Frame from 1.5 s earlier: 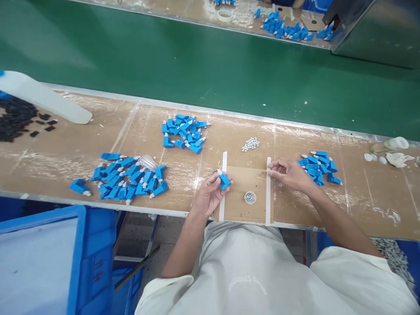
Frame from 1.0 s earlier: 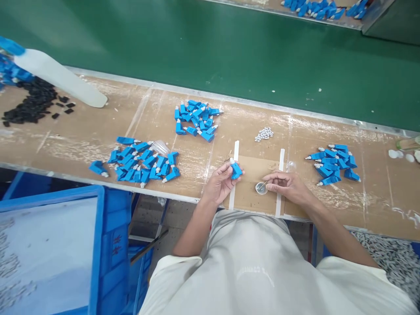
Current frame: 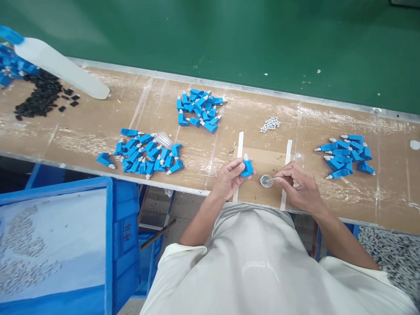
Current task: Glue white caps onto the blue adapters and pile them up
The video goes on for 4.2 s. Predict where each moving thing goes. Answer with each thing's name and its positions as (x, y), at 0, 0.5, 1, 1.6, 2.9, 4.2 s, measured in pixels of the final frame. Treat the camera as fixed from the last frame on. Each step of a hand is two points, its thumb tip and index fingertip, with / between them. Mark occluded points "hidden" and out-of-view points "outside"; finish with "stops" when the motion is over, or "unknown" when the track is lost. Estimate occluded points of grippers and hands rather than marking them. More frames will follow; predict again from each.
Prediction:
blue adapter with white tip: (247, 167) (257, 175) (260, 178) (260, 179) (248, 175) (247, 176)
thin wooden glue stick: (273, 179) (280, 176) (272, 174) (269, 174) (298, 147) hidden
left hand: (248, 164)/(249, 161) (258, 170)/(258, 171) (260, 173)/(262, 174) (259, 173)/(262, 175) (247, 171)/(249, 170) (247, 172)/(246, 170)
right hand: (274, 178)/(273, 181) (292, 171)/(289, 175) (279, 174)/(279, 173) (274, 175)/(273, 175) (296, 150)/(293, 151) (282, 142)/(283, 141)

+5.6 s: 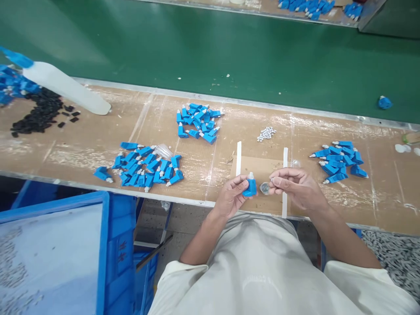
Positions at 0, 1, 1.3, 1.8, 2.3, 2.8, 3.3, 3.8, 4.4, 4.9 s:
blue adapter with white tip: (250, 186) (253, 189) (253, 189) (262, 194) (263, 194) hidden hidden hidden hidden hidden
blue adapter with white tip: (385, 102) (385, 102) (385, 102) (385, 102) (385, 102) (385, 102) (385, 102) (331, 86) (244, 166) (239, 175)
small white cap: (271, 182) (257, 185) hidden hidden hidden hidden hidden hidden hidden hidden
left hand: (250, 182)/(250, 182) (251, 185)/(253, 181) (253, 185)/(255, 183) (263, 189)/(263, 190) (266, 191)/(263, 191) (178, 113)/(181, 121) (199, 181)/(206, 170) (247, 170)/(249, 163) (241, 156)/(243, 153) (239, 167)/(240, 164)
right hand: (273, 180)/(270, 179) (255, 187)/(256, 187) (256, 187)/(260, 186) (267, 191)/(262, 181) (266, 191)/(261, 179) (299, 186)/(292, 179) (351, 91)/(356, 97) (320, 89)/(303, 106) (277, 180)/(274, 175) (267, 185)/(264, 185)

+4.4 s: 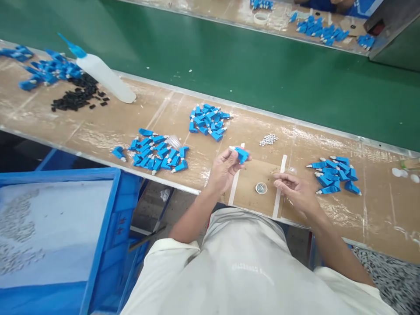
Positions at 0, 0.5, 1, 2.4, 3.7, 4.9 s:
blue adapter with white tip: (241, 154) (236, 167) (240, 171) (253, 183) (246, 182) (241, 176)
blue adapter with white tip: outside outside outside outside outside (343, 129)
thin wooden glue stick: hidden (264, 185) (265, 188) (265, 181) (275, 165) hidden
left hand: (241, 152)/(244, 152) (239, 164)/(240, 163) (242, 170)/(242, 169) (257, 182)/(259, 183) (246, 181)/(251, 184) (237, 176)/(240, 175)
right hand: (271, 181)/(269, 177) (262, 185)/(259, 185) (263, 187)/(263, 191) (268, 182)/(270, 183) (275, 170)/(276, 166) (349, 124)/(347, 131)

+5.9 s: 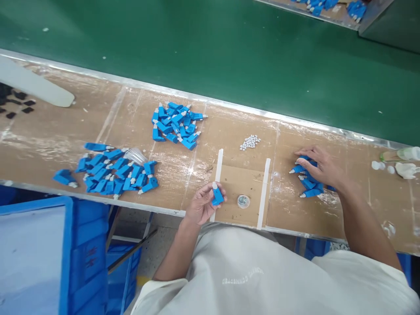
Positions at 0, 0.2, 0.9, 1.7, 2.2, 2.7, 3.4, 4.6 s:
blue adapter with white tip: (217, 195) (219, 191) (220, 181) (232, 183) (228, 187) (226, 186) (218, 180) (217, 187)
left hand: (214, 192)/(218, 187) (216, 186)/(221, 183) (216, 176)/(223, 177) (229, 179)/(234, 175) (226, 182)/(231, 178) (224, 181)/(229, 178) (217, 177)/(220, 175) (212, 183)/(222, 180)
right hand: (297, 160)/(292, 156) (267, 155)/(264, 154) (251, 145)/(252, 149) (238, 181)/(241, 182) (242, 180)/(244, 181) (240, 179)/(241, 183) (232, 169)/(239, 168) (223, 188)/(230, 188)

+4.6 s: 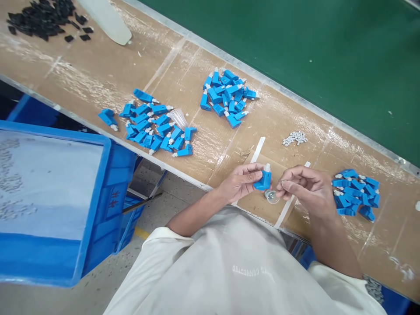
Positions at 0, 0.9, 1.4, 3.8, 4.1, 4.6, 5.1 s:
blue adapter with white tip: hidden hidden hidden outside (332, 166) (303, 187) (306, 203)
left hand: (265, 173)/(267, 174) (266, 178)/(266, 174) (271, 182)/(269, 177) (234, 67)/(230, 74) (323, 185)/(316, 165) (309, 203)/(304, 182) (308, 207)/(316, 196)
right hand: (278, 183)/(279, 185) (271, 177)/(273, 180) (272, 183)/(277, 183) outside (330, 173)/(328, 154) (302, 193)/(304, 182) (321, 218)/(295, 210)

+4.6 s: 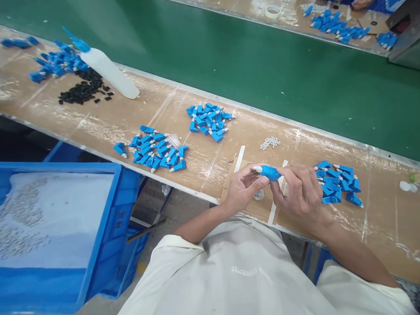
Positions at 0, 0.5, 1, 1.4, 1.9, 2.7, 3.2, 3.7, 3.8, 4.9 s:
blue adapter with white tip: (268, 172) (268, 181) (242, 168) (242, 171) (242, 173) (251, 189) (252, 190) (252, 192) (251, 191) (240, 183)
left hand: (269, 180)/(268, 168) (264, 181)/(279, 177) (242, 164)/(244, 165) (244, 168)/(244, 169) (242, 170)/(245, 170) (251, 183)/(254, 185) (251, 183)/(255, 185) (251, 185)/(254, 187) (251, 185)/(254, 188) (240, 178)/(243, 179)
right hand: (271, 178)/(271, 170) (274, 186)/(264, 190) (265, 189)/(264, 183) (253, 188)/(252, 186) (261, 189)/(258, 190) (271, 192)/(271, 192) (266, 189)/(265, 190) (264, 189)/(262, 190) (263, 190)/(260, 191) (275, 149)/(275, 152)

